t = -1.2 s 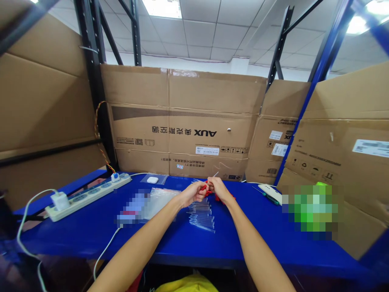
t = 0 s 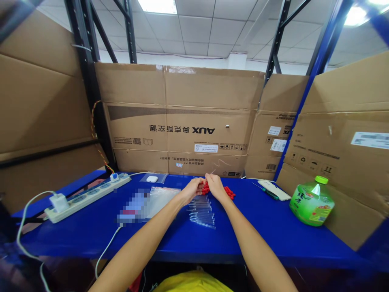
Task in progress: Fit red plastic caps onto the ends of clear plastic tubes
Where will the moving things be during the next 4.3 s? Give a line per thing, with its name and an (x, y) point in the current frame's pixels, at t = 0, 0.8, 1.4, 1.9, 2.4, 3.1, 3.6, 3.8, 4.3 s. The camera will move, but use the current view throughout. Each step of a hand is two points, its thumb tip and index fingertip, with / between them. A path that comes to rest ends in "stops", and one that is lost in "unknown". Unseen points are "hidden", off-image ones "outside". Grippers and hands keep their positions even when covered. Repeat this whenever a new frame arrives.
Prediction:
clear plastic tube: (210, 176) (207, 176) (212, 174) (207, 178) (204, 174) (201, 177) (201, 181) (200, 182) hidden
red plastic cap: (204, 183) (204, 183) (204, 182) (205, 179) (197, 175) (195, 176) (206, 183) (206, 183) hidden
left hand: (205, 181)/(204, 185) (204, 180)/(203, 184) (206, 180)/(204, 185) (208, 180)/(203, 188) (202, 175)/(202, 178) (193, 175)/(192, 176) (201, 181)/(199, 185) (203, 180)/(202, 184) (202, 191)/(204, 190)

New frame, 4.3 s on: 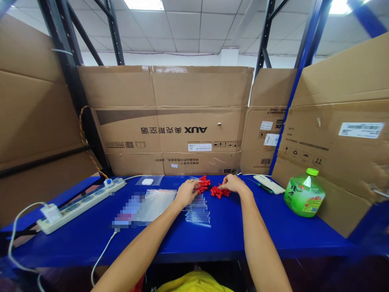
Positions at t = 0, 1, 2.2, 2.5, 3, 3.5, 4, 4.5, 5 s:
clear plastic tube: hidden (197, 179) (201, 175) (205, 176) (208, 175) (204, 175) (208, 174) (202, 178) (194, 178)
red plastic cap: (220, 187) (203, 179) (200, 177) (200, 177) (201, 177) (199, 181) (201, 180) (200, 179) (188, 179)
left hand: (198, 191)/(199, 189) (198, 183)/(200, 181) (196, 180)/(199, 183) (196, 182)/(198, 184) (200, 182)/(203, 186) (197, 183)/(199, 186) (202, 181)/(203, 188) (202, 181)/(200, 190) (190, 178)/(191, 181)
right hand: (219, 189)/(224, 188) (202, 181)/(202, 181) (201, 173)/(203, 179) (202, 172)/(202, 186) (204, 172)/(207, 184) (199, 174)/(201, 187) (205, 170)/(208, 183) (207, 168)/(208, 181) (209, 170)/(204, 170)

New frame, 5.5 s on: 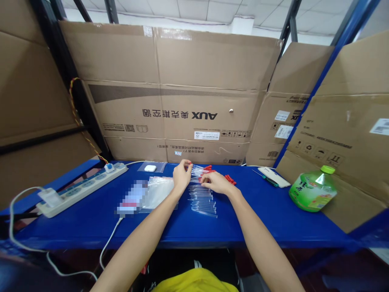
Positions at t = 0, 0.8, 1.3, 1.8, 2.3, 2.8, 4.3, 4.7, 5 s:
clear plastic tube: (196, 166) (202, 172) hidden hidden hidden hidden hidden hidden hidden
red plastic cap: (190, 165) (207, 176) hidden hidden hidden hidden hidden hidden hidden
clear plastic tube: hidden hidden hidden hidden (201, 165) (206, 166) (217, 170) (216, 169) (213, 169)
red plastic cap: hidden hidden hidden (228, 173) (206, 170) (208, 168) (209, 174) stops
left hand: (191, 165)/(191, 163) (204, 172)/(203, 174) (214, 185)/(213, 183) (214, 185)/(213, 185) (199, 161)/(200, 161) (204, 168)/(204, 168) (209, 174)/(212, 183) (210, 175)/(208, 179) (210, 176)/(207, 181)
right hand: (203, 186)/(202, 185) (205, 178)/(205, 173) (228, 171)/(228, 171) (227, 172)/(230, 175) (206, 171)/(203, 167) (210, 168)/(210, 164) (213, 169)/(213, 180) (210, 168)/(211, 179) (208, 170)/(208, 182)

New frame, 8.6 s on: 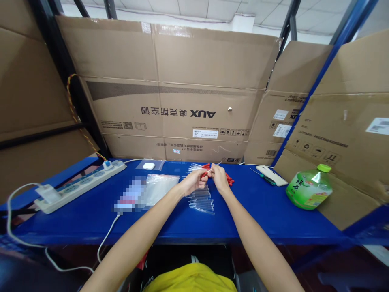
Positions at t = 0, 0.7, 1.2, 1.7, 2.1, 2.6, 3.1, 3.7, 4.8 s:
clear plastic tube: (215, 167) (213, 167) (212, 167) (212, 168) (213, 167) (212, 171) (195, 164) (197, 166) hidden
red plastic cap: (205, 174) (206, 169) (206, 170) (207, 171) (207, 171) (196, 167) (186, 164) (188, 166) hidden
left hand: (209, 172)/(208, 177) (208, 174)/(211, 178) (206, 176)/(207, 178) (208, 177)/(205, 179) (209, 175)/(206, 178) (213, 175)/(211, 182) (191, 160)/(192, 161) (192, 164)/(191, 165) (201, 174)/(204, 169)
right hand: (212, 162)/(213, 174) (207, 167)/(208, 176) (207, 168)/(206, 177) (208, 169)/(208, 179) (210, 166)/(210, 176) (218, 162)/(220, 171) (209, 168)/(208, 166) (200, 183)/(198, 183) (223, 174)/(225, 175)

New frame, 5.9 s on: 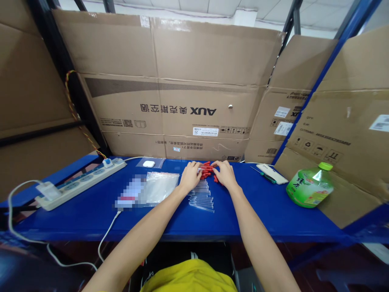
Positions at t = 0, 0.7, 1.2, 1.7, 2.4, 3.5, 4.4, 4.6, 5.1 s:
clear plastic tube: (201, 169) (205, 156) (211, 165) (212, 165) (210, 171) (215, 165) (213, 166) stops
red plastic cap: (212, 166) (208, 163) (206, 166) (206, 168) hidden (207, 169) stops
left hand: (201, 171)/(204, 167) (200, 162)/(201, 161) (205, 172)/(212, 171) (207, 172)/(210, 177) (213, 174)/(204, 184) (206, 170)/(208, 176) (206, 173)/(205, 178) (206, 172)/(203, 176) (205, 171)/(208, 174)
right hand: (214, 169)/(211, 166) (207, 162)/(206, 166) (208, 163)/(207, 174) (208, 164)/(207, 175) (209, 161)/(215, 173) (210, 165)/(210, 175) (207, 165)/(207, 178) (205, 166)/(206, 176) (207, 164)/(205, 175)

